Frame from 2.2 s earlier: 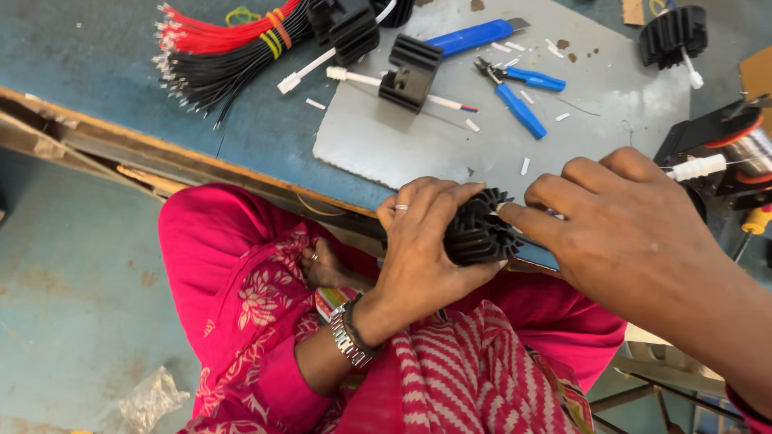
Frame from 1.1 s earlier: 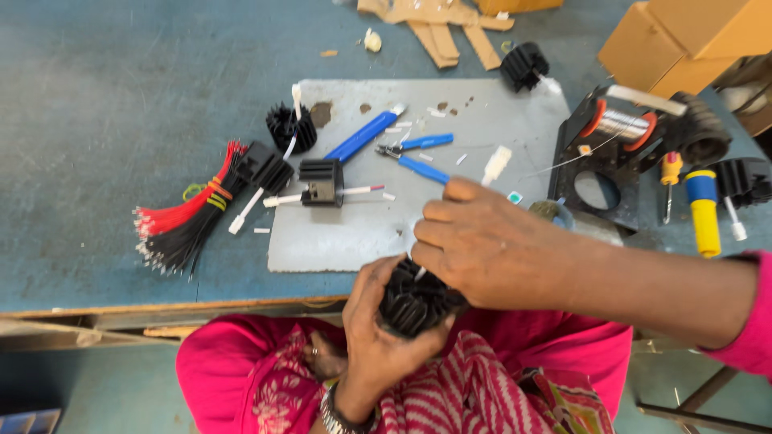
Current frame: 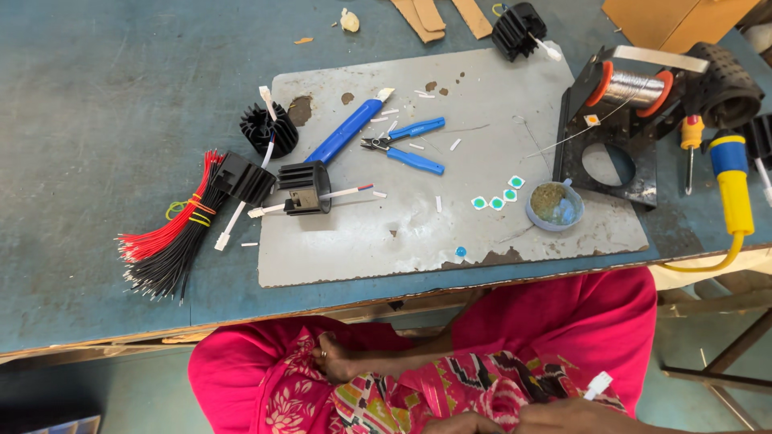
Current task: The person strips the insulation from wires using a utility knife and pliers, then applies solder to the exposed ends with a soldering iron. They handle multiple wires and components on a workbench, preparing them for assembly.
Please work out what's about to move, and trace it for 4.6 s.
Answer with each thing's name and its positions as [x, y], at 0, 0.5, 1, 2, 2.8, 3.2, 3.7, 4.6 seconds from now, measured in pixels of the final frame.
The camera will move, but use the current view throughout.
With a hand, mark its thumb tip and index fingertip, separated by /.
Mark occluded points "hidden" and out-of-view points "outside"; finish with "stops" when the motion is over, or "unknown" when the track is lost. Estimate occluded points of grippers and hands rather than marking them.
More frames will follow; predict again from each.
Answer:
black finned heat sink: hidden [468, 430] [469, 424] [435, 322] [393, 339] [401, 338] [394, 345] [475, 362]
white cable with connector: [595, 388] [582, 361] [557, 342] hidden [417, 354] [430, 346] [428, 351] hidden
right hand: [539, 433]/outside outside/[523, 430] outside/[516, 433] [468, 339]/[469, 334] [433, 364]/[437, 348] [446, 357]/[451, 340] [441, 360]/[448, 347] [498, 364]/[487, 345]

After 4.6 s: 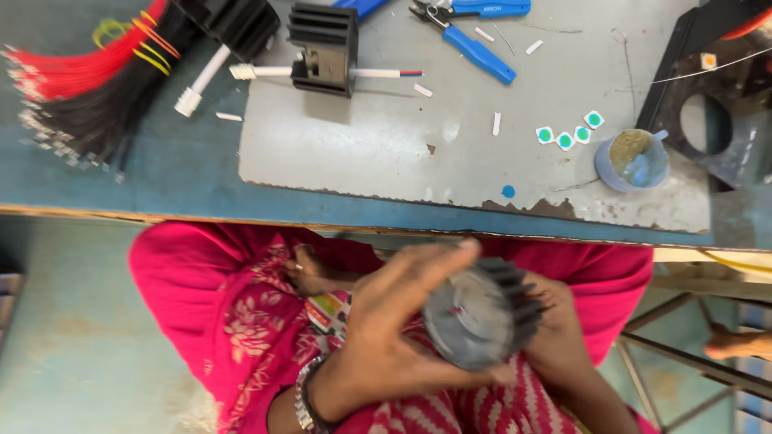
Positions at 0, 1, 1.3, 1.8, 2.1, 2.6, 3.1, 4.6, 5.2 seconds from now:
black finned heat sink: [480, 313] [471, 317] [480, 324] [478, 328] [469, 350] [458, 349] [456, 335] [497, 291] [409, 313]
left hand: [489, 371]/[461, 250] [503, 354]/[471, 269] [495, 351]/[480, 276] [495, 358]/[485, 288] [484, 361]/[484, 298] [475, 380]/[470, 310] [473, 373]/[464, 299] [505, 338]/[527, 247] [426, 323]/[421, 271]
right hand: [491, 313]/[484, 293] [481, 327]/[473, 304] [505, 330]/[501, 309] [473, 340]/[474, 328] [455, 343]/[460, 333] [455, 344]/[460, 335] [477, 335]/[477, 316] [486, 295]/[493, 287] [473, 292]/[471, 284]

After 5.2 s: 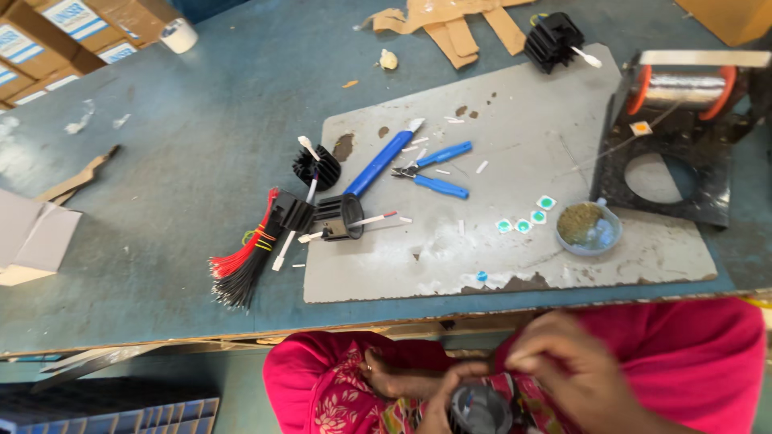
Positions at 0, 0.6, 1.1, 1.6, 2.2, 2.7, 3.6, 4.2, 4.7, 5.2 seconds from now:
black finned heat sink: [480, 409] [481, 391] [480, 379] [483, 407] [478, 414] [479, 380] hidden hidden [362, 278] [374, 234]
white cable with connector: hidden hidden hidden hidden hidden hidden hidden hidden [373, 262] [346, 273]
black finned heat sink with cable: [339, 217] [339, 217] [339, 217] [339, 217] [339, 217] [339, 217] [339, 217] [339, 217] [339, 217] [337, 199]
left hand: [495, 418]/[489, 363] [477, 360]/[503, 341] [487, 398]/[512, 334] [497, 433]/[505, 347] [476, 424]/[494, 363] [495, 396]/[494, 328] [525, 431]/[524, 381] outside/[512, 416] [383, 298]/[365, 258] [409, 240]/[416, 224]
right hand: [519, 376]/[518, 368] [499, 385]/[495, 379] [506, 394]/[499, 390] [502, 406]/[506, 408] [501, 406]/[498, 407] [508, 395]/[498, 381] [551, 389]/[537, 387] [573, 411]/[552, 394] outside outside

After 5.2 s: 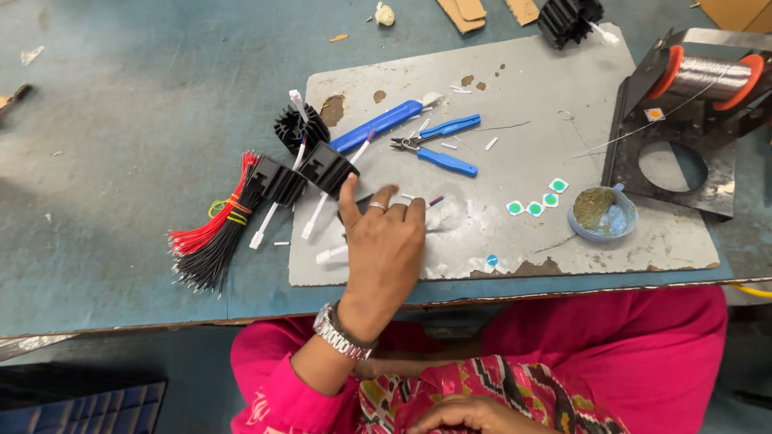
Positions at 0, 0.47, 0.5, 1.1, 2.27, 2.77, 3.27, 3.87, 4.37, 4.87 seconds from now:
black finned heat sink: [368, 211] [383, 219] [384, 219] [387, 221] [345, 227] [349, 232] [346, 231] [432, 254] [433, 258] [438, 259]
white cable with connector: [335, 253] [351, 259] [352, 260] [459, 253] [389, 226] [389, 226] [385, 225] [442, 233] [445, 228] [451, 228]
blue utility knife: [376, 125] [376, 125] [376, 125] [376, 125] [376, 125] [375, 126] [509, 44] [514, 286] stops
left hand: [407, 219]/[415, 201] [448, 231]/[448, 215] [450, 232]/[449, 217] [451, 254]/[451, 249] [379, 235]/[373, 232] [378, 239]/[371, 232] [375, 238]/[367, 232] [437, 249]/[441, 233] [439, 239]/[442, 227] [442, 236]/[443, 232]
right hand: outside/[418, 433] [521, 301]/[506, 284] [520, 289]/[508, 271] [472, 252]/[477, 246] [453, 169]/[441, 126] [408, 127]/[385, 104] [515, 6]/[493, 15] [517, 318]/[522, 249] [517, 328]/[516, 248] [517, 330]/[513, 249]

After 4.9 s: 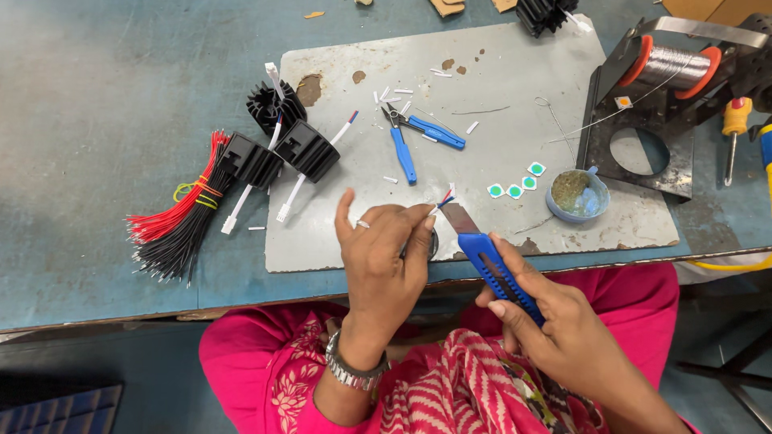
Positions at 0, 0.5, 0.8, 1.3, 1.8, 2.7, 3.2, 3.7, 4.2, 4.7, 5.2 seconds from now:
black finned heat sink: [422, 241] [411, 236] [411, 231] [408, 231] [391, 232] [376, 237] [388, 230] [383, 228] [382, 219] [374, 200] [372, 211]
white cable with connector: [435, 210] [434, 217] [432, 218] [424, 213] [381, 200] [348, 203] [381, 230] [382, 224] [398, 233] [399, 216] [383, 230]
blue utility knife: [496, 272] [489, 269] [482, 265] [473, 261] [448, 238] [420, 141] stops
left hand: [426, 218]/[428, 213] [429, 221]/[429, 216] [425, 222]/[427, 218] [416, 219]/[418, 217] [381, 206]/[379, 200] [354, 209]/[358, 209] [375, 234]/[381, 253] [382, 231]/[385, 245] [407, 234]/[398, 257] [418, 224]/[413, 228] [421, 246]/[413, 248]
right hand: [497, 310]/[493, 232] [494, 306]/[483, 236] [487, 301]/[472, 235] [480, 297]/[464, 229] [456, 270]/[439, 196] [356, 200]/[343, 199] [390, 226]/[392, 224] [389, 228]/[381, 222] [403, 219]/[398, 222] [422, 225]/[410, 210] [414, 233]/[414, 235]

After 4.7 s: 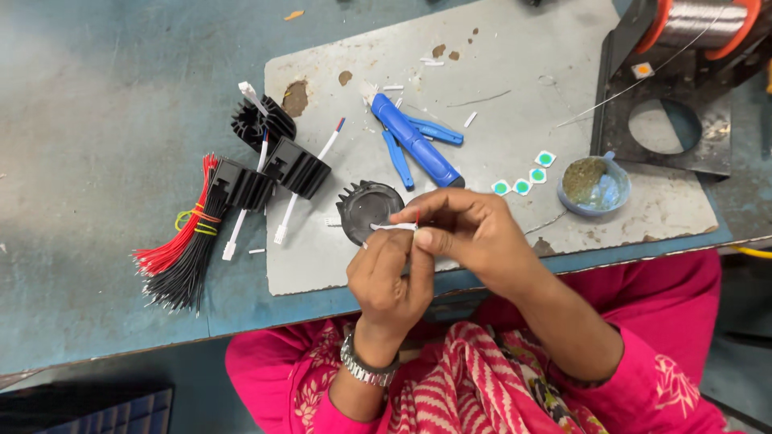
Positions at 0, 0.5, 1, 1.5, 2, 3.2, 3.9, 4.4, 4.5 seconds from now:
black finned heat sink: [370, 212] [371, 223] [382, 229] [376, 227] [387, 230] [430, 211] [428, 229] [426, 230] [417, 226]
white cable with connector: [398, 227] [384, 241] [392, 252] [401, 248] [416, 262] [445, 245] [471, 266] [467, 261] [462, 254]
left hand: [419, 233]/[414, 238] [425, 256]/[417, 259] [441, 266]/[430, 274] [435, 272]/[426, 272] [438, 282]/[443, 275] [467, 284]/[463, 276] [474, 292]/[471, 284] [472, 289]/[470, 285] [469, 282]/[467, 271]
right hand: [424, 233]/[410, 218] [418, 240]/[419, 242] [422, 242]/[427, 248] [431, 243]/[428, 240] [446, 261]/[443, 258] [478, 260]/[475, 254] [472, 246]/[476, 249] [466, 237]/[470, 240] [459, 228]/[461, 231]

